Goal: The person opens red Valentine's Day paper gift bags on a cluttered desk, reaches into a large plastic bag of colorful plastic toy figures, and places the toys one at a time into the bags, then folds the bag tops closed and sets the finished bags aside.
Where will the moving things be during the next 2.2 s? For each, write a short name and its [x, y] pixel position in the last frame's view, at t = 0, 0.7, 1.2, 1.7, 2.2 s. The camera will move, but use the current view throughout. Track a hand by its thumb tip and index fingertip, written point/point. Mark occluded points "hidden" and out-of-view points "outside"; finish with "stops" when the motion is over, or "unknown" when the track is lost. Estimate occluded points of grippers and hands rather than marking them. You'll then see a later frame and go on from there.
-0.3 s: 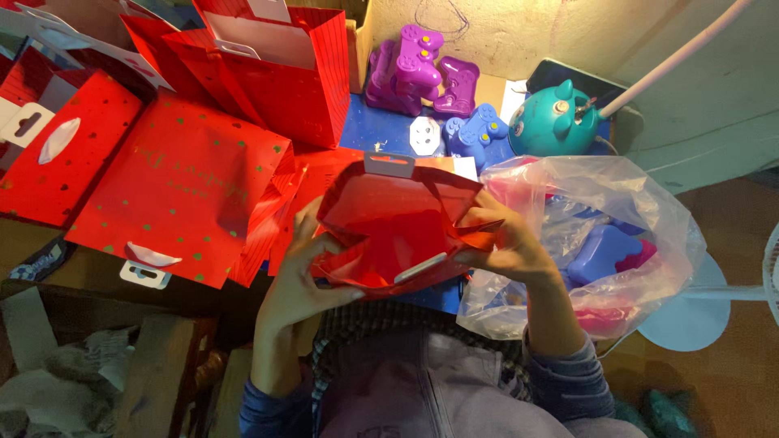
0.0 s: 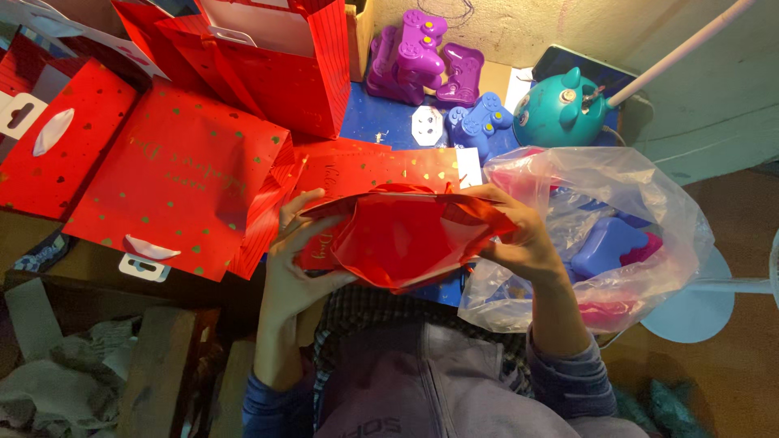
red Valentine's gift bag with gold hearts and red handles: [405, 236] [414, 221] [400, 223] [410, 222] [406, 215]
left hand: [359, 279]/[341, 219] [361, 222]/[351, 228] [349, 223]/[326, 217] [370, 242]/[368, 227] [314, 228]/[322, 203]
right hand: [467, 249]/[464, 214] [486, 213]/[483, 207] [474, 206]/[483, 195] [474, 223]/[467, 204] [477, 247]/[474, 217]

